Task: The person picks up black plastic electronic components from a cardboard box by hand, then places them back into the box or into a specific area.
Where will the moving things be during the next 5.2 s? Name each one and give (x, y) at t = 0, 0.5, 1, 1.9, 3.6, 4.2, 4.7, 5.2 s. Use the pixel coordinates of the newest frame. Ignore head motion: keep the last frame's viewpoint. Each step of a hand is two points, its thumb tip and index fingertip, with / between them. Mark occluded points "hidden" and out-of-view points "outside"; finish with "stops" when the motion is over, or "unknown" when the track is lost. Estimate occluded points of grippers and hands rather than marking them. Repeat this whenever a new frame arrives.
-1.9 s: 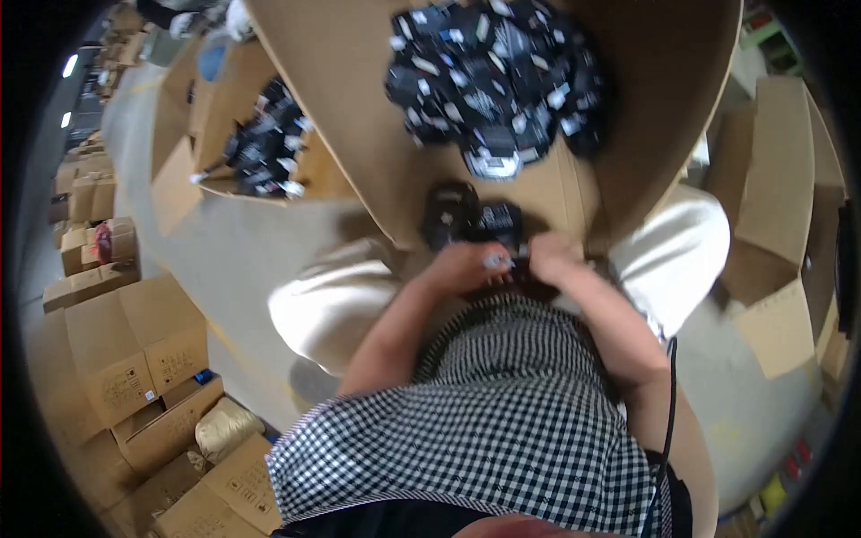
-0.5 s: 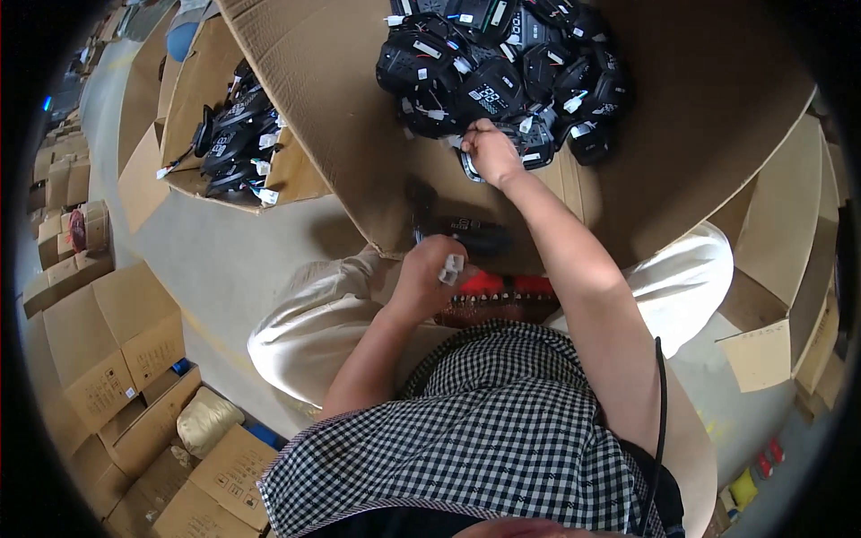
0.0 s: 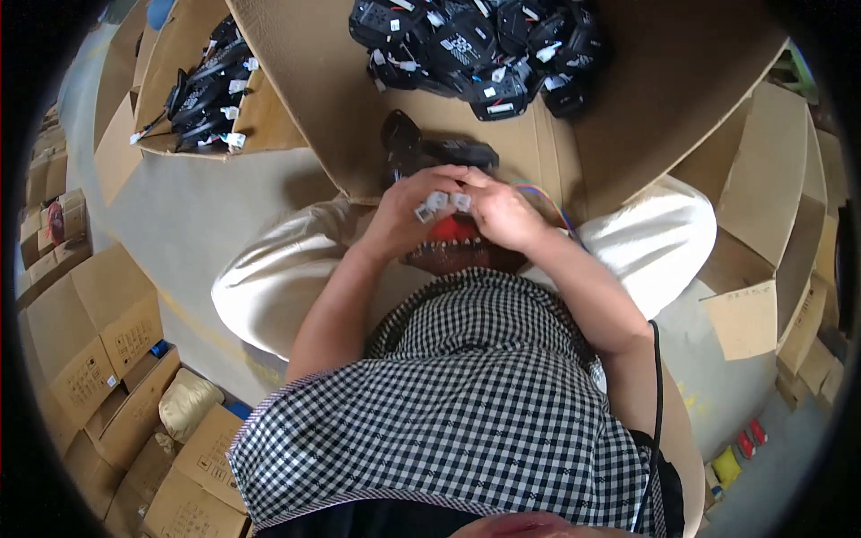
bunch of black display units with white plugs: (408, 151) (427, 178) (430, 193) (294, 207) hidden hidden hidden hidden
black display unit with white plug: (461, 156) (459, 161) (455, 166) (337, 178) hidden hidden hidden hidden
black display unit with white plug: hidden hidden hidden (506, 111) (495, 151) (491, 156) (507, 164) (488, 155)
multicolored test cable with white connector: (546, 196) (580, 196) (570, 205) hidden hidden hidden hidden hidden
left hand: (452, 207)/(457, 190) (446, 232)/(446, 215) (440, 273)/(452, 249) (233, 248)/(220, 216) unknown
right hand: (471, 208)/(464, 202) (490, 236)/(486, 231) (484, 262)/(478, 260) (510, 111)/(506, 107) (512, 199)/(509, 197) (500, 179)/(497, 171) (505, 200)/(502, 198) (508, 156)/(500, 153)

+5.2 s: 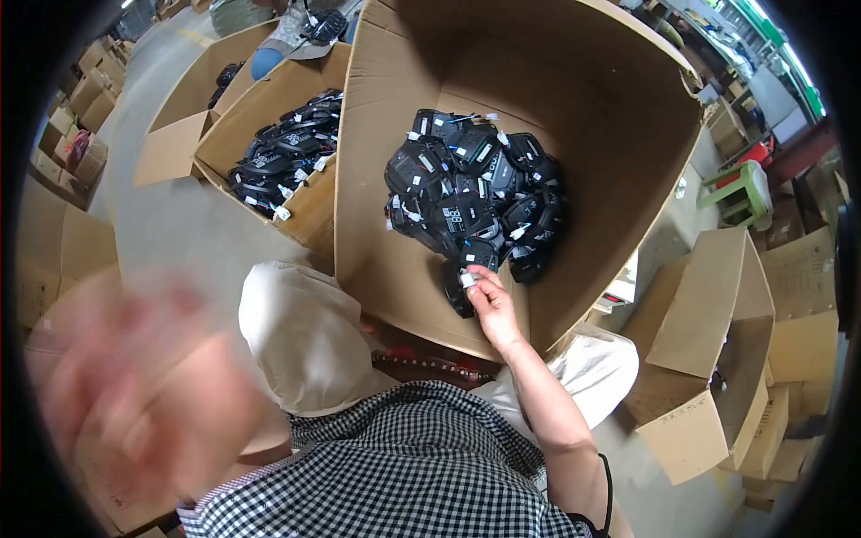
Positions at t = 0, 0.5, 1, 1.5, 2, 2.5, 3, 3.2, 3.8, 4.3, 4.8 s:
black display unit with white plug: (459, 289) (459, 308) (454, 316) (446, 323) (378, 264) (391, 292) (412, 304) (383, 307) (378, 315) hidden hidden
black display unit with white plug: (479, 254) (479, 254) (479, 254) (479, 254) (479, 254) (477, 288) (470, 309) (441, 335) (432, 316) (422, 290) (394, 306)
black display unit with white plug: hidden hidden hidden hidden (437, 247) (437, 247) (437, 247) (437, 247) (437, 247) (437, 247) (446, 283)
multicolored test cable with white connector: hidden hidden (484, 343) (526, 360) hidden hidden hidden (488, 344) (440, 367) (466, 345) (492, 323)
left hand: (260, 302)/(265, 261) (462, 369)/(473, 336) (455, 350)/(462, 336) (441, 380)/(447, 374) (406, 266)/(412, 272) (413, 261)/(418, 273) (426, 300)/(433, 289) (434, 351)/(435, 334) (423, 363)/(431, 351) (408, 299)/(410, 295) (394, 267)/(401, 272)
right hand: (472, 292)/(468, 290) (472, 353)/(463, 354) (485, 348)/(484, 354) (468, 380)/(463, 379) (489, 279)/(487, 281) (490, 314)/(491, 316) (500, 328)/(497, 323) (494, 351)/(489, 357) (442, 366)/(441, 376) (471, 272)/(467, 274) (477, 307)/(472, 305)

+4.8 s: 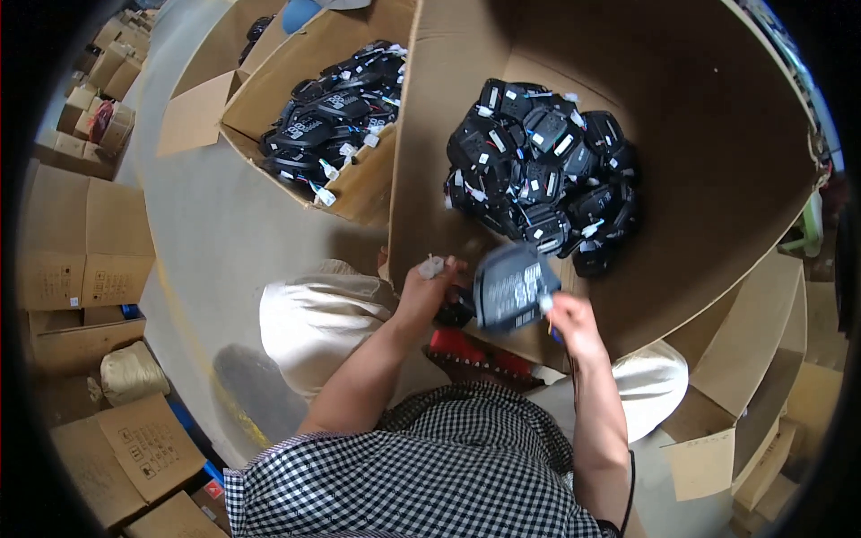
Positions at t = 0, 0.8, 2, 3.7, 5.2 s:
black display unit with white plug: (514, 286) (479, 347) (502, 296) (483, 349) hidden
black display unit with white plug: (543, 227) (543, 227) (543, 227) (457, 315) hidden
multicolored test cable with white connector: (556, 331) (543, 290) (535, 264) (536, 316) (585, 343)
left hand: (456, 262)/(463, 266) (505, 288)/(511, 280) (498, 279)/(492, 283) (463, 337)/(464, 324) (494, 334)/(510, 307)
right hand: (541, 312)/(536, 308) (545, 293)/(540, 305) (515, 223)/(513, 226) (538, 327)/(533, 331) (520, 333)/(518, 324)

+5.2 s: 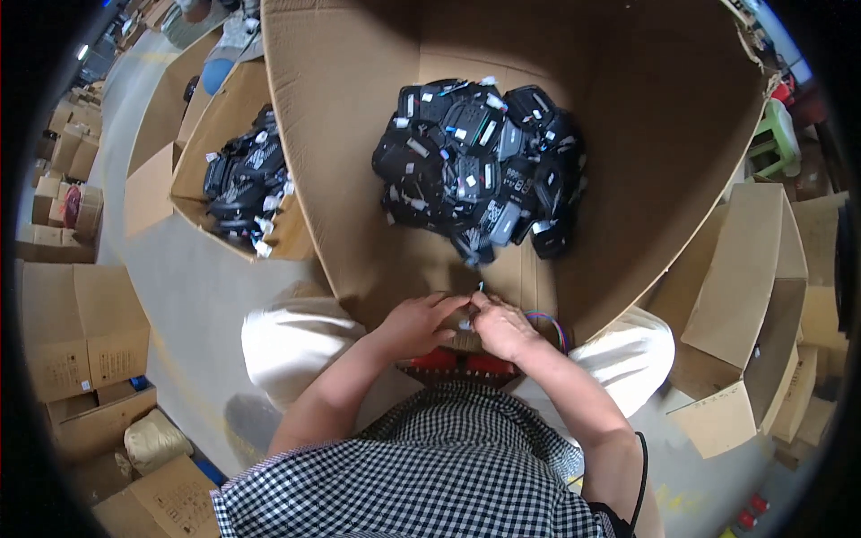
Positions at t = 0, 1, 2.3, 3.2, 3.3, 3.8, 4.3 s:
black display unit with white plug: (471, 246) (458, 292) (448, 319) (434, 293) (433, 282) (424, 288) (423, 295)
black display unit with white plug: hidden hidden (473, 184) (473, 184) (473, 184) (461, 189) (470, 294)
multicolored test cable with white connector: (552, 321) hidden (475, 360) (498, 255) (487, 222) (498, 202) (535, 316)
left hand: (450, 333)/(461, 303) (459, 337)/(466, 311) (456, 375)/(462, 360) (440, 330)/(433, 321) (437, 316)/(429, 311) (433, 310)/(434, 303) (463, 342)/(473, 318)
right hand: (482, 326)/(479, 317) (472, 353)/(463, 343) (480, 360)/(480, 372) (492, 238)/(487, 247) (488, 199)/(480, 202) (474, 228)/(475, 227) (469, 362)/(469, 351)

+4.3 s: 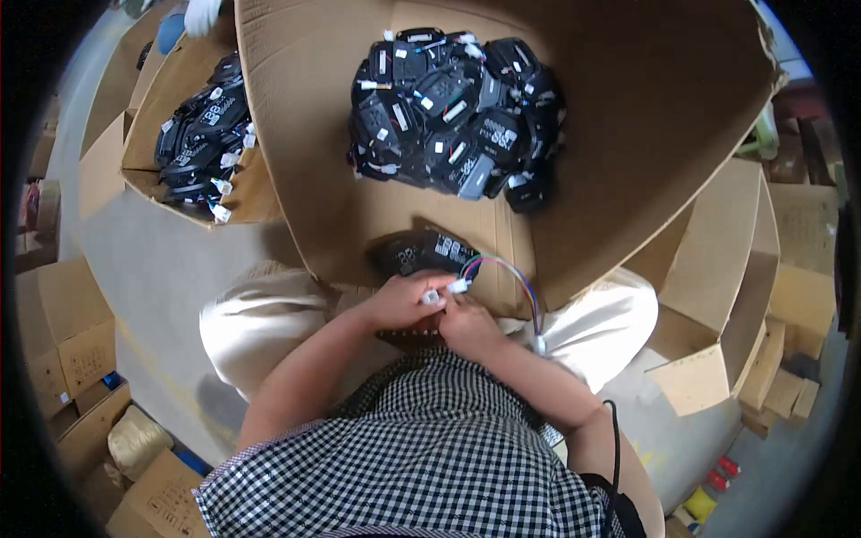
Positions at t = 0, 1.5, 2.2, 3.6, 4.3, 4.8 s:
black display unit with white plug: (398, 254) (398, 244) (389, 258) (381, 235) hidden hidden
black display unit with white plug: (448, 252) (427, 239) (434, 251) (409, 233) hidden hidden
black display unit with white plug: (527, 192) (527, 192) (527, 192) (527, 192) (435, 300) (418, 284)
multicolored test cable with white connector: (517, 274) (519, 322) (522, 326) hidden (488, 308) (477, 231)
left hand: (443, 303)/(452, 277) (433, 302)/(437, 285) (430, 326)/(440, 307) (430, 278)/(419, 271) (406, 209)/(422, 220) (426, 218)/(431, 206)
right hand: (449, 323)/(448, 312) (471, 297)/(469, 312) (470, 301)/(465, 314) (498, 180)/(499, 187) (485, 314)/(488, 320) (478, 237)/(474, 245)

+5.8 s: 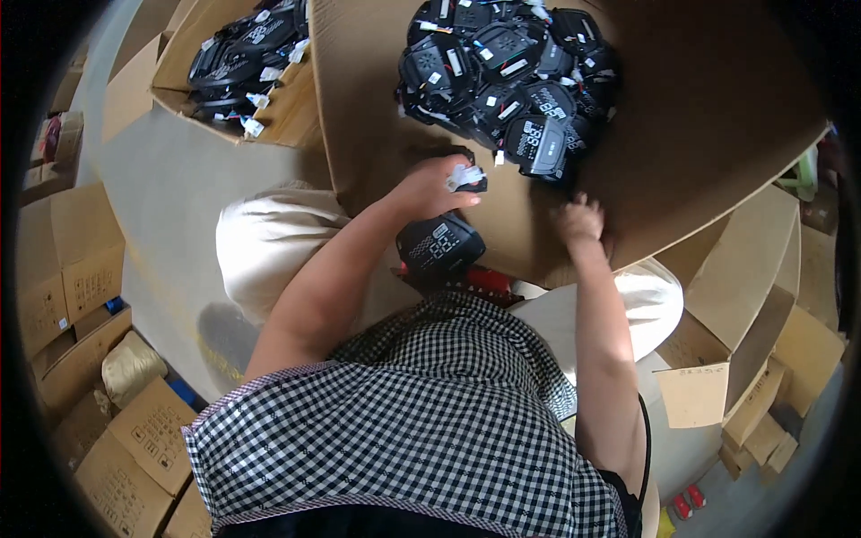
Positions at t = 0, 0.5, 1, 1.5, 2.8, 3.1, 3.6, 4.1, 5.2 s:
black display unit with white plug: (451, 161) (447, 174) (460, 176) (452, 180) (429, 188) (426, 182) (177, 82) hidden hidden
black display unit with white plug: (440, 246) (437, 259) (437, 256) (438, 258) hidden hidden (148, 161) hidden hidden
black display unit with white plug: (572, 191) (510, 200) (504, 191) (497, 183) (483, 197) (483, 203) (245, 53) hidden hidden
black display unit with white plug: (535, 143) (535, 143) (535, 143) (535, 143) (535, 143) (535, 143) (535, 143) (535, 143) (510, 197)
multicolored test cable with white connector: (510, 218) (505, 231) (505, 246) (505, 223) hidden (476, 248) (514, 221) (526, 194) (581, 278)
left hand: (472, 197)/(465, 168) (478, 227)/(485, 206) (481, 226)/(482, 211) (488, 234)/(493, 209) (472, 256)/(468, 231) (463, 245)/(462, 219) unknown
right hand: (558, 212)/(565, 209) (509, 234)/(504, 235) (515, 217)/(501, 215) (528, 203)/(519, 201) (474, 250)/(474, 267) (480, 247)/(477, 260) (517, 223)/(517, 242) (529, 196)/(522, 215) (538, 192)/(538, 193)

